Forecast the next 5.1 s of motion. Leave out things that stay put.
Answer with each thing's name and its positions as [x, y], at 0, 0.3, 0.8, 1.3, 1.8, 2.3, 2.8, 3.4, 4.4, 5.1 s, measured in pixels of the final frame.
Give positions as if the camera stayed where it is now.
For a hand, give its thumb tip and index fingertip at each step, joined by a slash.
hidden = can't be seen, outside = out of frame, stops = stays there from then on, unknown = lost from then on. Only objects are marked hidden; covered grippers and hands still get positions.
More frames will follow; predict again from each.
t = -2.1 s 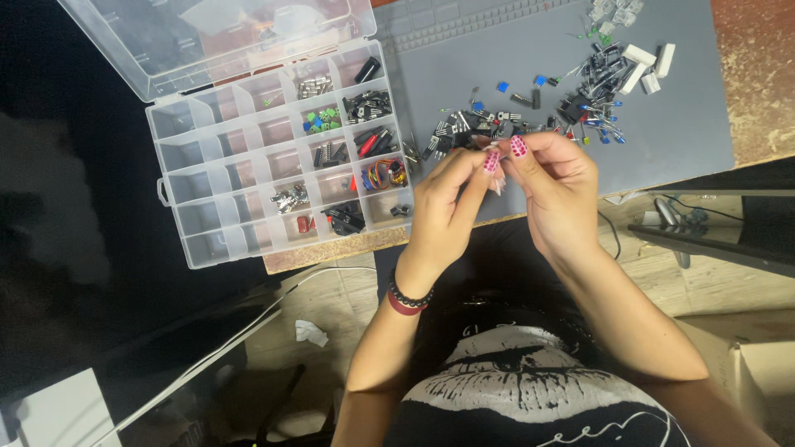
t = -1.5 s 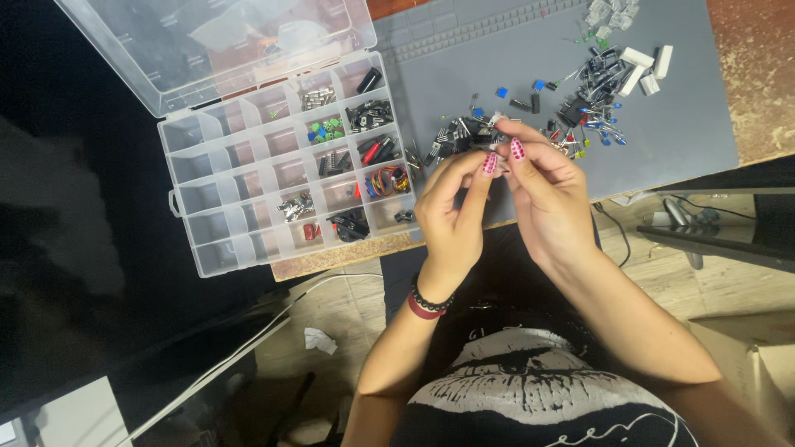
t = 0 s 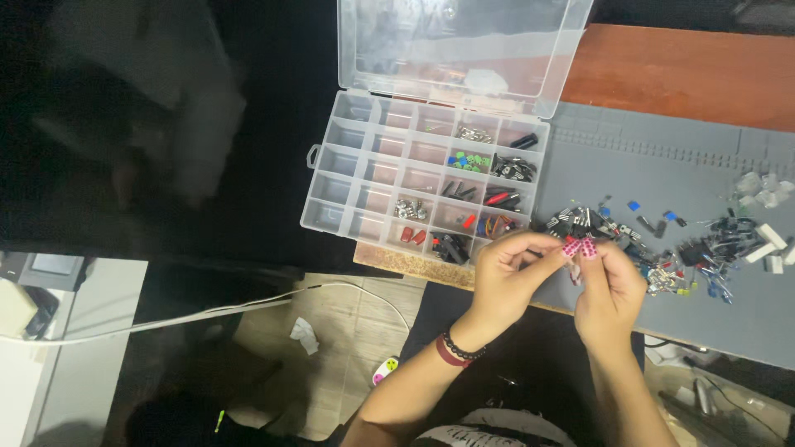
small thin wire-lead component: hidden hidden [567, 240] [556, 239] [558, 237] [457, 110] hidden hidden hidden hidden
long white ceramic resistor: [771, 236] [771, 236] [771, 236] [771, 236] [771, 236] [771, 236] [771, 236] [771, 236] [746, 251] [621, 261]
left hand: [570, 250]/[563, 241] [550, 247]/[547, 235] [555, 244]/[553, 228] [546, 242]/[551, 236] [542, 243]/[548, 232] [445, 110]/[445, 108] [432, 116]/[436, 122] [674, 298]/[685, 273] [632, 276]/[648, 254] [609, 266]/[614, 247]
right hand: [587, 244]/[572, 273] [577, 240]/[564, 275] [580, 237]/[561, 268] [567, 238]/[550, 273] [575, 247]/[552, 272] [622, 277]/[611, 305] [673, 287]/[655, 311] [790, 280]/outside [734, 249]/outside [623, 265]/[684, 222]

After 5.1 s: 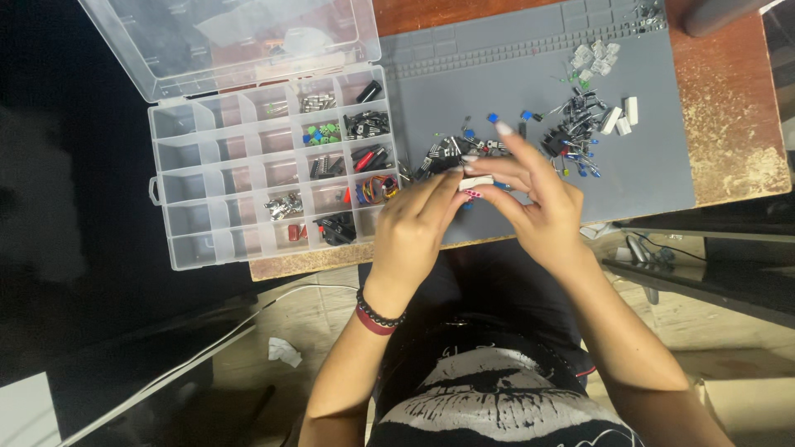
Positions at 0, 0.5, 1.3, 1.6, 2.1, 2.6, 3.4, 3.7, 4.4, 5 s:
long white ceramic resistor: [476, 183] [470, 187] [465, 198] [464, 198] [465, 197] [460, 195] [467, 200] [473, 201] [422, 190] [404, 183]
left hand: [466, 192]/[462, 172] [461, 199]/[459, 188] [461, 206]/[456, 197] [457, 205]/[453, 197] [464, 203]/[462, 196] [449, 206]/[451, 196] [451, 212]/[460, 192] [454, 215]/[463, 199] [383, 201]/[388, 182] [371, 186]/[372, 178]
right hand: [475, 187]/[502, 127] [463, 197]/[476, 178] [505, 169]/[476, 188] [506, 166]/[465, 190] [472, 188]/[468, 200] [475, 204]/[477, 183] [475, 198]/[475, 188] [481, 201]/[481, 190] [428, 191]/[438, 185] [409, 182]/[406, 177]

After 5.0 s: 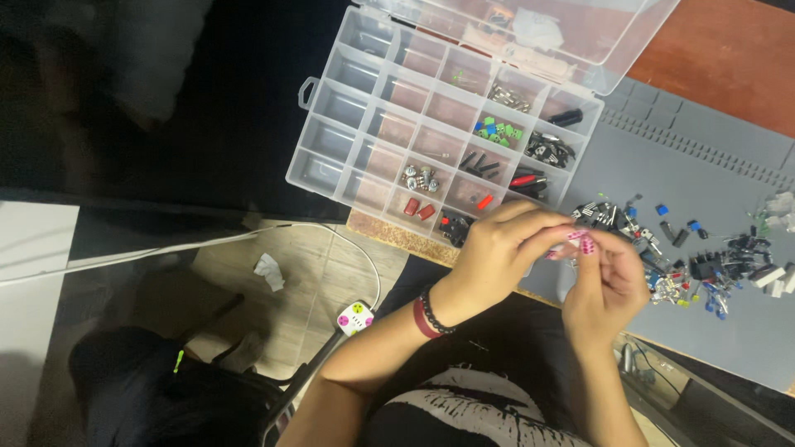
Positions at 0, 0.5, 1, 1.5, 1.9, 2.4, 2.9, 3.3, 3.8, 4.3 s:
long white ceramic resistor: [578, 235] [567, 238] [375, 201] [372, 209] [370, 201] stops
short white ceramic resistor: [775, 286] [775, 286] [775, 286] [775, 286] [775, 286] [775, 286] [775, 286] [772, 283] [680, 299] [639, 285]
left hand: [569, 231]/[573, 224] [554, 243]/[565, 225] [371, 203]/[363, 200] [371, 205]/[377, 209] [363, 192]/[376, 192] [617, 312]/[648, 307] [638, 276]/[652, 275] [635, 273]/[647, 271] [659, 299]/[686, 277] [644, 293]/[645, 273]
right hand: [584, 237]/[580, 229] [588, 250]/[589, 240] [596, 261]/[594, 259] [585, 273]/[585, 268] [597, 278]/[593, 276] [698, 296]/[721, 288] [768, 298]/outside [766, 289]/[788, 296] [680, 308]/[727, 299] [641, 298]/[671, 311]

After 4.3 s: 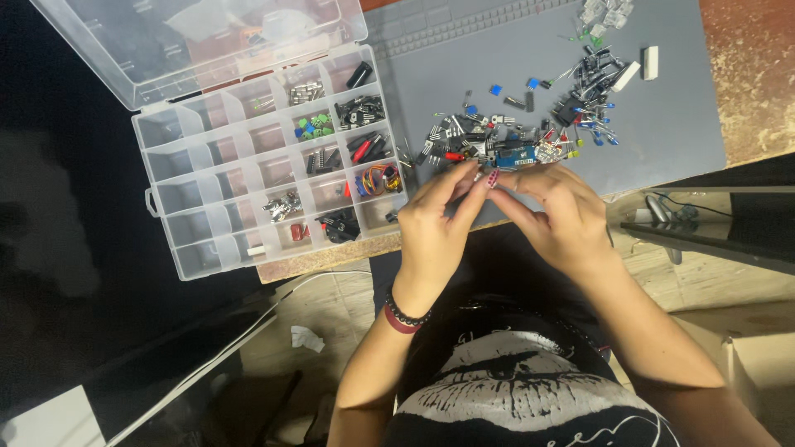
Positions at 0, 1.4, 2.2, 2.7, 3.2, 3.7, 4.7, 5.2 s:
short white ceramic resistor: [484, 176] [489, 193] [485, 186] [479, 186] [476, 187] [470, 177] [481, 184] [480, 192]
left hand: [487, 182]/[476, 165] [459, 182]/[472, 191] [486, 206]/[475, 168] [472, 199]/[471, 176] [453, 190]/[466, 176] [454, 187]/[470, 174] [465, 189]/[472, 173] [473, 198]/[474, 181]
right hand: [490, 186]/[510, 183] [495, 194]/[538, 216] [491, 188]/[529, 168] [485, 187]/[510, 170] [460, 198]/[478, 177] [472, 185]/[493, 187] [473, 191]/[487, 188] [478, 194]/[476, 192]

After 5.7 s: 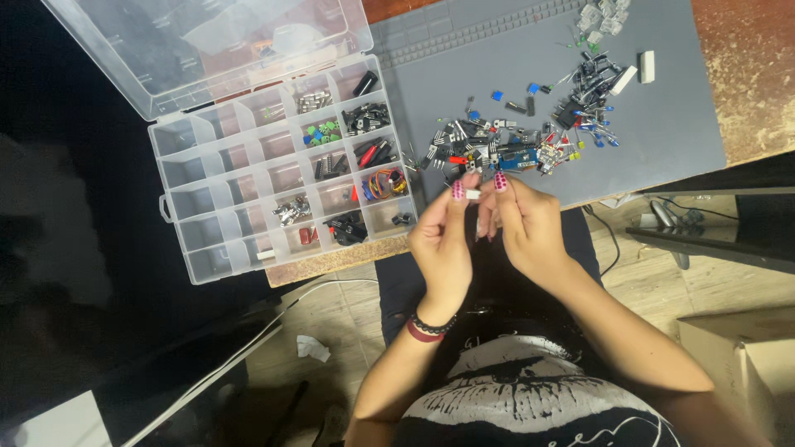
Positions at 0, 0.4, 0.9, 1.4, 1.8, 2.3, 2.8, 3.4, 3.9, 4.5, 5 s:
short white ceramic resistor: [472, 194] [466, 189] [471, 186] [475, 191] [479, 202] [482, 209] [490, 214] [478, 202] [476, 202] [483, 202] [488, 204]
left hand: [460, 192]/[463, 174] [450, 183]/[460, 168] [480, 191]/[475, 162] [487, 202]/[473, 172] [487, 214]/[459, 162] [494, 222]/[472, 166] [498, 228]/[484, 176] [479, 213]/[472, 174] [479, 211]/[483, 191] [486, 211]/[482, 181] [487, 215]/[481, 191]
right hand: [498, 181]/[479, 211] [500, 188]/[486, 209] [504, 187]/[486, 206] [485, 193]/[491, 165] [481, 198]/[483, 184] [479, 210]/[481, 186] [495, 198]/[495, 189] [537, 158]/[538, 153] [506, 192]/[509, 170] [499, 189]/[489, 191] [484, 210]/[484, 193]

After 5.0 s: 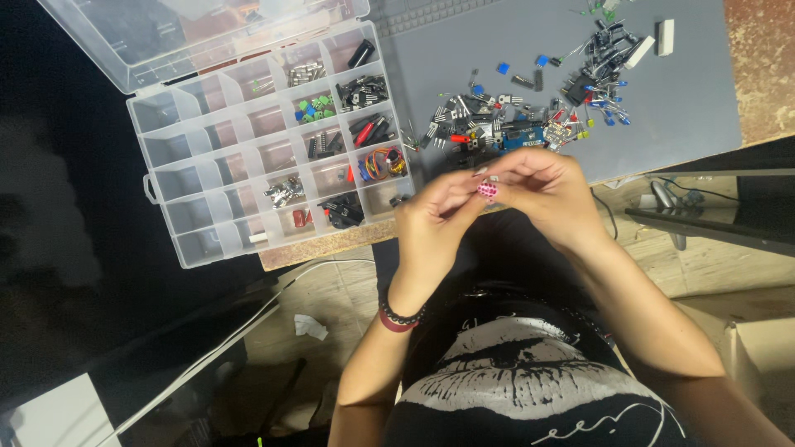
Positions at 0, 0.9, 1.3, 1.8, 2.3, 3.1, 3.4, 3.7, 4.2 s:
left hand: [488, 197]/[481, 172] [482, 187]/[478, 163] [482, 190]/[473, 164] [485, 201]/[466, 177] [483, 211]/[460, 171] [449, 192]/[456, 166] [455, 195]/[455, 166] [457, 192]/[450, 168] [441, 206]/[443, 205]
right hand: [485, 192]/[484, 174] [488, 167]/[484, 154] [484, 163]/[479, 153] [486, 173]/[469, 191] [473, 227]/[469, 187] [469, 210]/[473, 189] [465, 201]/[475, 176] [484, 167]/[493, 155] [461, 187]/[464, 189]

